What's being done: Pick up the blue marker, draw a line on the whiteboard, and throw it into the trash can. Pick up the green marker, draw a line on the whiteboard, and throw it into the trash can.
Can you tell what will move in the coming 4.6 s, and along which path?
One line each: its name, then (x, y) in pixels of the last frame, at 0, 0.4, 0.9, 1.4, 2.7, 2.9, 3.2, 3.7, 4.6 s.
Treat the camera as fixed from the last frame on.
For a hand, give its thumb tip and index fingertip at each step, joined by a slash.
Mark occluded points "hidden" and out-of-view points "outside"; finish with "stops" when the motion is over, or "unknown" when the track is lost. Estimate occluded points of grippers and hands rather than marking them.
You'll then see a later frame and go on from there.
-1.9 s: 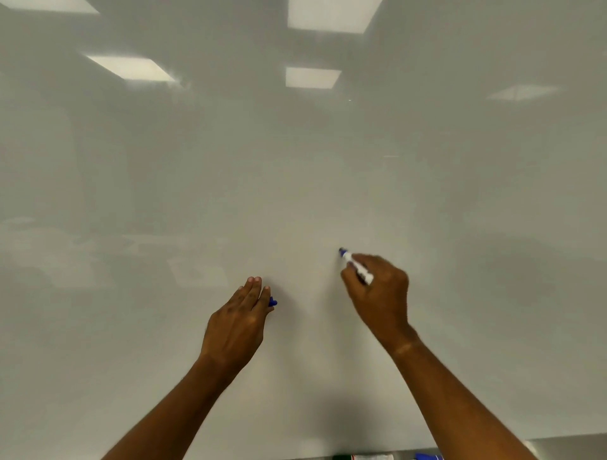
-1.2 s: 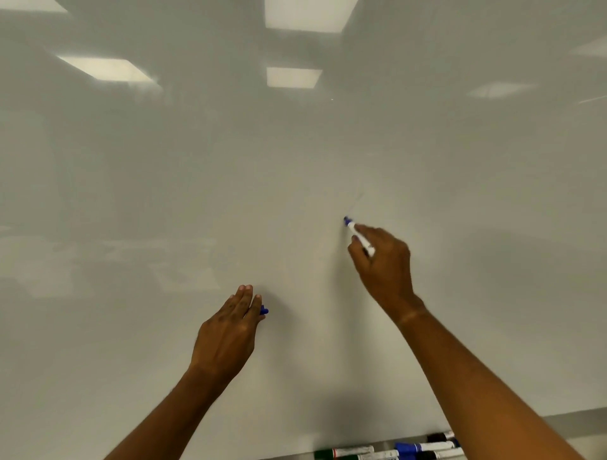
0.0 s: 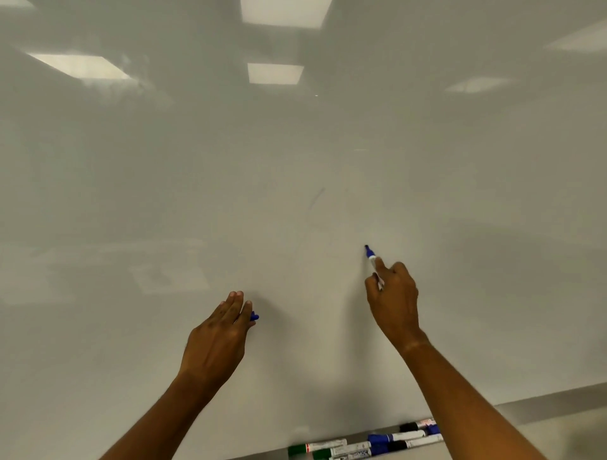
blue marker with white barrel: (375, 266) (349, 309) (353, 372) (372, 400) outside outside outside outside outside
blue marker cap: (254, 317) (290, 335) (329, 377) (354, 398) outside outside outside hidden hidden
left hand: (242, 332)/(242, 308) (280, 353)/(284, 329) (323, 390)/(326, 372) (346, 406)/(348, 396) outside outside outside outside outside/(375, 450)
right hand: (370, 275)/(373, 259) (359, 322)/(357, 306) (374, 391)/(365, 372) (386, 414)/(379, 393) outside outside outside outside outside/(415, 456)

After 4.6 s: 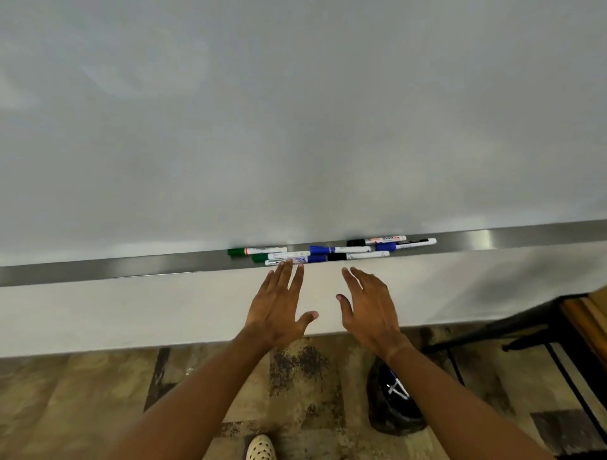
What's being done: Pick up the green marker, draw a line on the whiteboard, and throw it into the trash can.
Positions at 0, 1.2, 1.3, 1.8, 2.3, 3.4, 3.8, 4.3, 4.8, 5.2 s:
green marker with red band: (258, 250) (232, 251) (224, 252) (202, 262) (206, 291) outside outside (7, 2) outside outside
green marker cap: (236, 251) (219, 253) (211, 253) (188, 264) (142, 299) hidden hidden outside outside (9, 123)
left hand: (320, 307)/(301, 260) (204, 270)/(193, 239) (201, 271)/(195, 243) (176, 279)/(176, 266) (120, 316)/(131, 309) outside outside outside outside outside
right hand: (337, 294)/(345, 268) (237, 265)/(227, 253) (230, 262)/(217, 251) (205, 277)/(199, 264) (213, 304)/(197, 297) outside outside outside outside outside/(41, 9)

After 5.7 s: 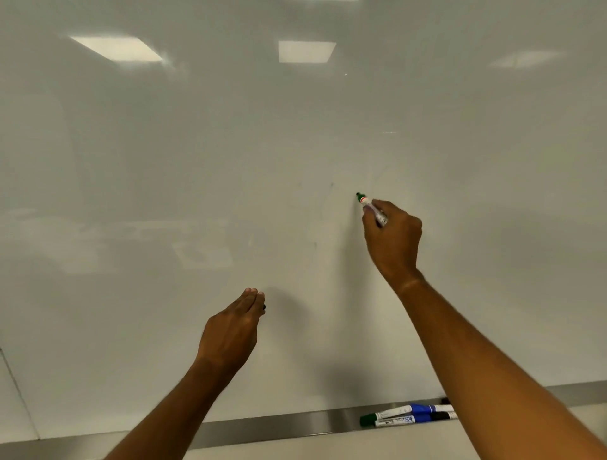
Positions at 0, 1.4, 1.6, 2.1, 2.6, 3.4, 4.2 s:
green marker with red band: (372, 209) (390, 352) (386, 364) (405, 431) outside outside outside
green marker cap: (264, 307) (332, 353) (338, 356) (369, 416) outside outside outside
left hand: (250, 332)/(258, 304) (325, 369)/(327, 354) (333, 372)/(335, 354) (368, 425)/(370, 413) outside outside outside
right hand: (368, 206)/(368, 206) (385, 359)/(389, 347) (385, 373)/(384, 357) (407, 441)/(402, 419) outside outside outside

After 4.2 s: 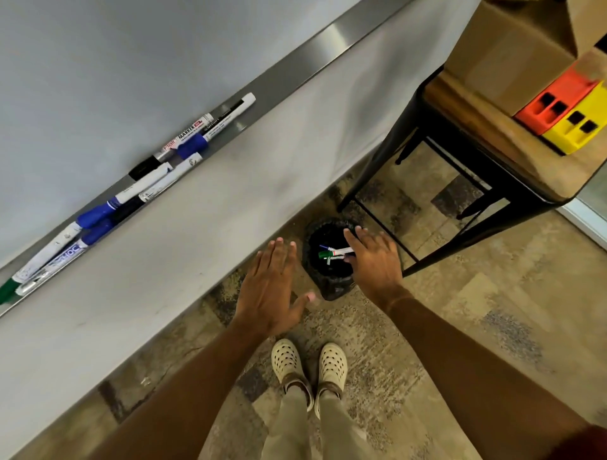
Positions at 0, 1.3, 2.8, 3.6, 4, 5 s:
green marker with white barrel: (40, 259) (40, 259) outside outside outside hidden
green marker cap: (8, 289) (8, 289) outside outside outside hidden
left hand: (315, 291)/(292, 240) (112, 316)/(37, 274) outside outside outside unknown
right hand: (349, 263)/(351, 234) (108, 261)/(88, 240) outside outside outside unknown

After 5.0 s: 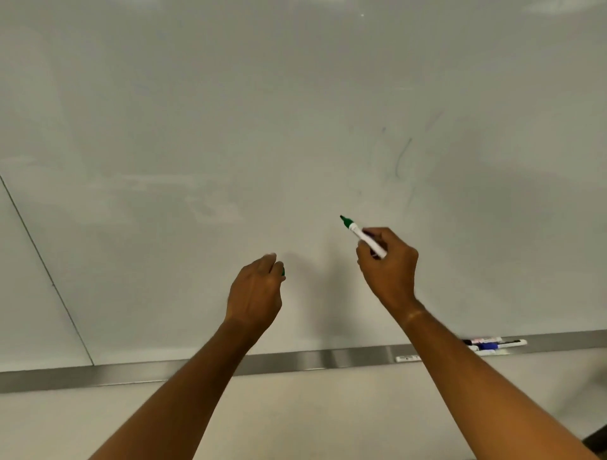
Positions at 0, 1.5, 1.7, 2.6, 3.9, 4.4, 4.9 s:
green marker with white barrel: (364, 237) (340, 163) (327, 156) (361, 161) (350, 339) (354, 363) (405, 379)
green marker cap: (284, 276) (275, 248) (276, 250) (274, 254) (314, 334) (336, 360) (391, 374)
left hand: (274, 283)/(274, 277) (268, 265)/(268, 257) (268, 267)/(268, 258) (267, 270)/(266, 263) (319, 336)/(319, 333) (335, 360)/(336, 356) (390, 378)/(389, 369)
right hand: (362, 243)/(361, 232) (338, 160)/(336, 163) (321, 147)/(318, 156) (359, 156)/(356, 155) (350, 347)/(346, 331) (361, 369)/(357, 356) (417, 393)/(414, 375)

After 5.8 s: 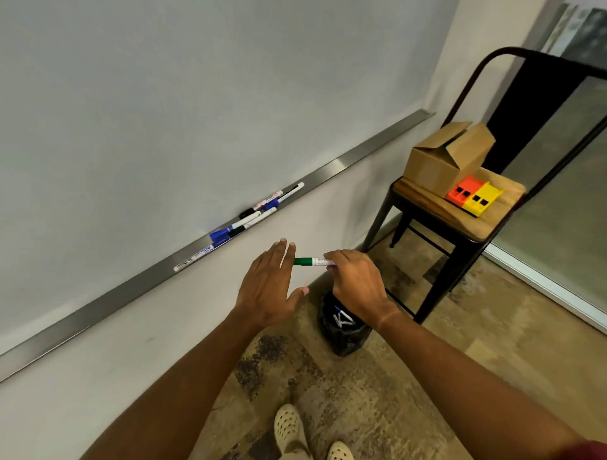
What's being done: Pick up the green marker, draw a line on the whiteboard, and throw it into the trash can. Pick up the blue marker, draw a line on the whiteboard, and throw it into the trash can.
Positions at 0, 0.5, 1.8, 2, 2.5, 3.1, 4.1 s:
green marker with white barrel: (317, 262) (343, 247) (351, 264) (351, 264) hidden hidden hidden
green marker cap: (303, 262) (332, 243) hidden hidden hidden hidden hidden
left hand: (310, 282)/(292, 238) (335, 255)/(326, 219) (338, 275)/(325, 247) (337, 271)/(322, 243) (313, 249)/(292, 221) (245, 256)/(213, 232) (205, 262)/(178, 241)
right hand: (327, 270)/(325, 256) (353, 254)/(351, 243) (364, 266)/(367, 249) (358, 258)/(362, 241) (323, 240)/(327, 219) (254, 239)/(254, 217) (225, 231)/(219, 227)

